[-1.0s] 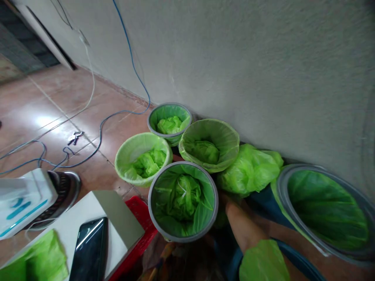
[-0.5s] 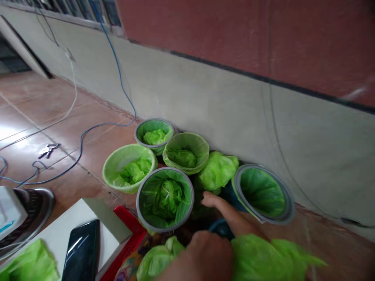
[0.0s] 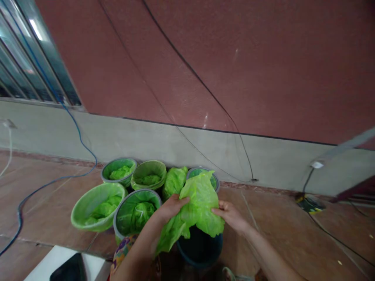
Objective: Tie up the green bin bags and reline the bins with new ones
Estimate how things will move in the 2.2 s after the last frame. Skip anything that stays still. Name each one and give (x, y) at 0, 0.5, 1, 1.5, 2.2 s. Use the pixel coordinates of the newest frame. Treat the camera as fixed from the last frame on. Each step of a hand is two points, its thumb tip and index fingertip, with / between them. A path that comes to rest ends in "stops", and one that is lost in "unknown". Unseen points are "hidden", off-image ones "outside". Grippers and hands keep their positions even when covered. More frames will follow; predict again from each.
green plastic bin liner: (198, 205) (237, 236) (250, 257) (262, 259) (221, 256)
left hand: (189, 200)/(191, 204) (186, 219)/(181, 224) (186, 243)/(182, 241) (184, 233)/(180, 228) (181, 222)/(185, 215)
right hand: (214, 208)/(209, 204) (278, 222)/(272, 212) (306, 219)/(293, 220) unknown

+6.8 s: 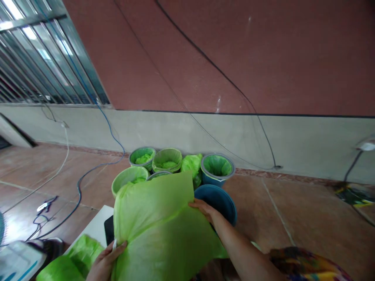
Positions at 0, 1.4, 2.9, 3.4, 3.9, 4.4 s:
green plastic bin liner: (161, 230) (245, 206) (234, 218) (232, 216) (227, 207) (209, 203)
right hand: (190, 206)/(185, 203) (319, 229)/(308, 204) (299, 199)/(292, 204) (294, 238)/(276, 224) (287, 221)/(278, 216) (251, 220)/(248, 220)

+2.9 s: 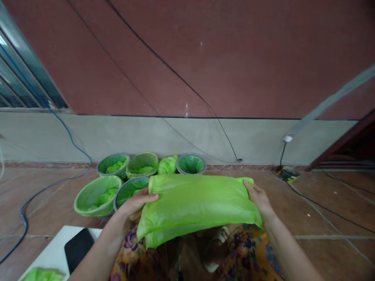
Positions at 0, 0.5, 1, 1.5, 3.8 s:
green plastic bin liner: (198, 205) (196, 204) (193, 198) (180, 199) (193, 206)
left hand: (160, 201)/(166, 193) (158, 196)/(159, 196) (152, 193)/(154, 190) (141, 190)/(144, 188) (164, 199)/(165, 196)
right hand: (242, 181)/(240, 186) (238, 210)/(230, 204) (236, 199)/(231, 197) (215, 206)/(214, 207) unknown

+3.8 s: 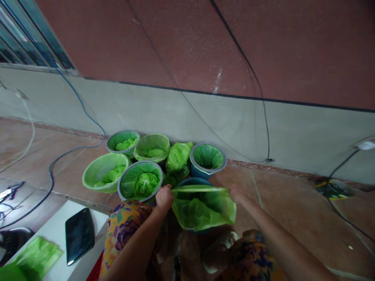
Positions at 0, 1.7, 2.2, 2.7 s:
green plastic bin liner: (203, 208) (198, 206) stops

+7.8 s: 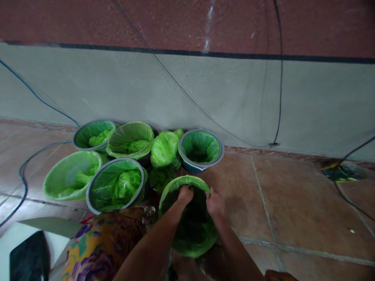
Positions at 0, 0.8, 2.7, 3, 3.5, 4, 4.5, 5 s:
green plastic bin liner: (190, 217) (191, 220) (194, 215) (192, 208) (189, 211) stops
dark blue plastic bin: (190, 219) (191, 221) (194, 216) (192, 210) stops
left hand: (192, 188)/(194, 190) (182, 181)/(182, 183) (186, 180)/(186, 178) (181, 175)/(177, 168) (188, 172)/(187, 175) (183, 178)/(180, 167) (186, 176)/(187, 172) (181, 182)/(185, 183)

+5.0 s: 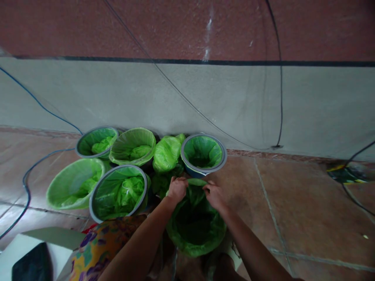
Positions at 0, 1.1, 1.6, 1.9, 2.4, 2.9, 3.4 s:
green plastic bin liner: (196, 219) (194, 214) (194, 212) (195, 210) (200, 216) (200, 216) (195, 215)
left hand: (184, 188)/(189, 189) (192, 175)/(192, 175) (184, 184)/(184, 178) (177, 185)/(172, 173) (192, 179)/(193, 181) (190, 184)/(189, 182) (179, 176)/(176, 171)
right hand: (207, 191)/(202, 190) (209, 180)/(207, 176) (206, 185)/(205, 181) (216, 193)/(215, 192) (210, 181)/(207, 178) (204, 183)/(203, 179) (214, 200)/(221, 194)

